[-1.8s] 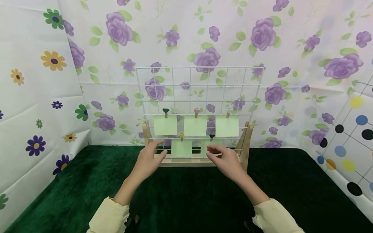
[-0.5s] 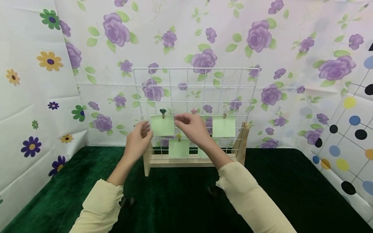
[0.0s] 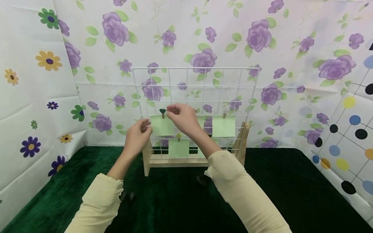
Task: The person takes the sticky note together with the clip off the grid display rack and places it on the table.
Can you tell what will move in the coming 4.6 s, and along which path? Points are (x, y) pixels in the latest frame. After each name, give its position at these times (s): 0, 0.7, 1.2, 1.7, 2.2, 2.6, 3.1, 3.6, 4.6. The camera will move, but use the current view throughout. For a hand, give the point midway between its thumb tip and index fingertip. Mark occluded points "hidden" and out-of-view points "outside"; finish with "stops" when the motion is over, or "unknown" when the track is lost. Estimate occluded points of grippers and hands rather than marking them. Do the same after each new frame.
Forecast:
pale green sticky note: (163, 126) (164, 125) (165, 125) (165, 126) (164, 125) (164, 126) (164, 128) (162, 139) (154, 170)
green heart clothespin: (163, 113) (163, 113) (162, 113) (161, 112) (162, 112) (163, 113) (161, 108) (174, 117) (200, 154)
left hand: (149, 123) (150, 119) (152, 117) (151, 117) (151, 117) (152, 117) (151, 118) (151, 128) (146, 157)
right hand: (165, 110) (161, 108) (159, 108) (158, 111) (159, 112) (160, 111) (158, 108) (168, 118) (196, 151)

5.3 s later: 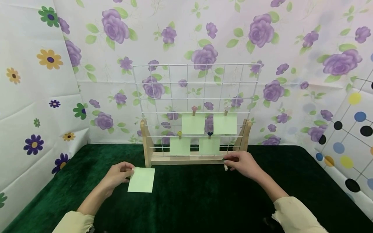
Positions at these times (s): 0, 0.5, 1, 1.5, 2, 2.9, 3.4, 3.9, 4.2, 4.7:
pale green sticky note: (142, 180) (134, 181) (130, 184) (128, 185) (126, 184) (129, 187) stops
green heart clothespin: (225, 164) (242, 170) (253, 176) (257, 176) stops
left hand: (133, 168) (126, 170) (121, 172) (120, 173) (119, 173) (117, 171) (124, 165) (141, 160) (153, 153) (168, 138)
right hand: (221, 159) (236, 164) (247, 171) (251, 171) (250, 172) (251, 167) (247, 160) (235, 155) (227, 149) (216, 137)

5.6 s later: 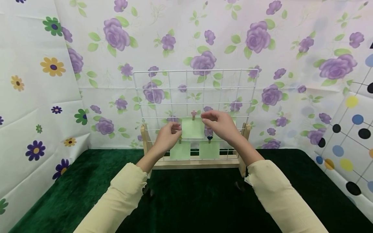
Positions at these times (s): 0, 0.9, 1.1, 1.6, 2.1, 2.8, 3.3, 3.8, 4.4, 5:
pale green sticky note: (193, 128) (193, 128) (194, 128) (194, 129) (194, 129) (194, 129) (193, 134) (183, 142) (177, 160) (172, 175)
pink heart clothespin: (194, 115) (193, 115) (193, 114) (193, 114) (193, 115) (193, 115) (196, 111) (201, 123) (208, 139) (219, 157)
left hand: (179, 128) (181, 123) (182, 123) (183, 125) (182, 124) (182, 126) (182, 129) (172, 134) (165, 152) (161, 165)
right hand: (199, 118) (189, 111) (189, 111) (188, 113) (188, 114) (189, 113) (191, 110) (196, 121) (204, 136) (215, 154)

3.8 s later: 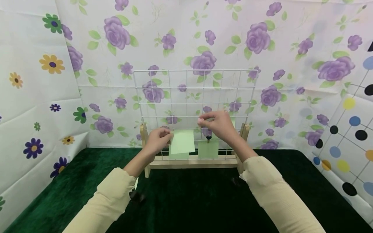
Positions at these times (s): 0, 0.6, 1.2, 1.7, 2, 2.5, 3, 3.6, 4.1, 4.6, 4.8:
pale green sticky note: (182, 141) (176, 159) (172, 174) (164, 180) (157, 183) (152, 185) (149, 185) stops
pink heart clothespin: (200, 123) (207, 139) (218, 157) (232, 163) (240, 170) (254, 174) (261, 178) stops
left hand: (171, 134) (164, 151) (160, 165) (152, 171) (146, 174) (142, 176) (140, 178) (139, 178) (136, 175) (138, 169) (141, 167)
right hand: (196, 120) (203, 136) (214, 154) (227, 159) (233, 164) (248, 168) (254, 172) (255, 174) (256, 172) (254, 165) (252, 162)

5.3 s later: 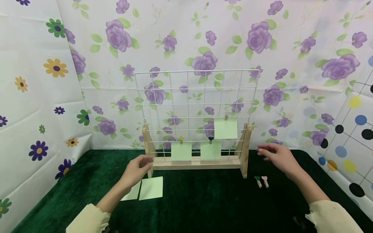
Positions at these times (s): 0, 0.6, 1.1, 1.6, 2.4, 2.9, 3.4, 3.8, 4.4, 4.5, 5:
pale green sticky note: (226, 128) (226, 128) (226, 128) (226, 128) (226, 129) (227, 129) (226, 129) (227, 130) (218, 140) (216, 142) (203, 156)
white heart clothespin: (227, 116) (227, 116) (227, 116) (227, 116) (226, 115) (225, 115) (225, 115) (226, 113) (229, 115) (230, 116) (234, 131)
left hand: (151, 160) (171, 151) (186, 142) (202, 134) (212, 124) (214, 123) (213, 123) (213, 123) (205, 131) (203, 134) (190, 147)
right hand: (254, 147) (247, 131) (238, 122) (230, 116) (223, 111) (221, 112) (221, 113) (222, 111) (224, 113) (224, 115) (229, 129)

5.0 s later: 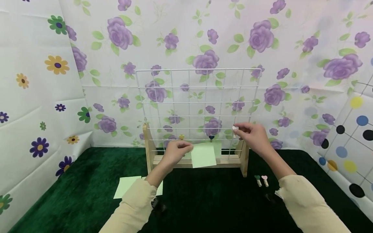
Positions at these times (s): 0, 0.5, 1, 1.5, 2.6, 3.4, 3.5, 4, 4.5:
pale green sticky note: (203, 155) (195, 164) (186, 174) (182, 179) (174, 182) stops
white heart clothespin: (235, 131) (235, 138) (238, 148) (246, 160) (270, 177) (271, 181) stops
left hand: (191, 146) (182, 155) (174, 164) (170, 170) (164, 173) (164, 172) (164, 172) (164, 165) (165, 153)
right hand: (230, 128) (232, 135) (234, 145) (241, 155) (264, 171) (265, 175) (265, 175) (263, 166) (245, 159)

